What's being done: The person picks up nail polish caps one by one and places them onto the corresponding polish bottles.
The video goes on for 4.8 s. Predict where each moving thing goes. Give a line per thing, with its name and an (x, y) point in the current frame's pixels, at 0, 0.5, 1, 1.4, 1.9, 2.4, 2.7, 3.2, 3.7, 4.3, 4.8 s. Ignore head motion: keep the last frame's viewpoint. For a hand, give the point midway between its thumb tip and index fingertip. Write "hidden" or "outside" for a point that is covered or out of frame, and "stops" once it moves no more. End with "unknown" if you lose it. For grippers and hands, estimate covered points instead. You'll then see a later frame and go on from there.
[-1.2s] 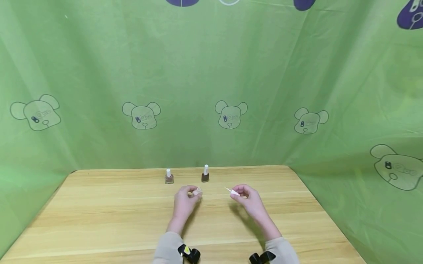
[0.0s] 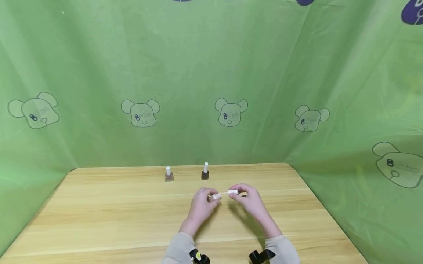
pale pink nail polish bottle: (216, 197) (218, 197) (220, 198) (220, 199) (221, 199) (223, 200) stops

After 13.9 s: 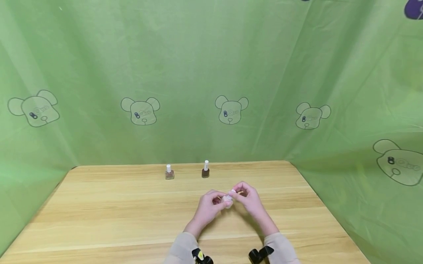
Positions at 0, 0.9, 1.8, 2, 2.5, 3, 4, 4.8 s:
pale pink nail polish bottle: (227, 201) (227, 201) (227, 200) (226, 200) (227, 201) (228, 201) (228, 191) (236, 181)
white nail polish cap with brush: (232, 193) (230, 193) (229, 193) (229, 192) (229, 193) (230, 194) (229, 185) (237, 174)
left hand: (239, 199) (238, 197) (238, 197) (238, 196) (239, 197) (239, 197) (240, 189) (247, 178)
right hand: (241, 190) (239, 190) (240, 187) (239, 186) (240, 188) (239, 188) (266, 177) (293, 182)

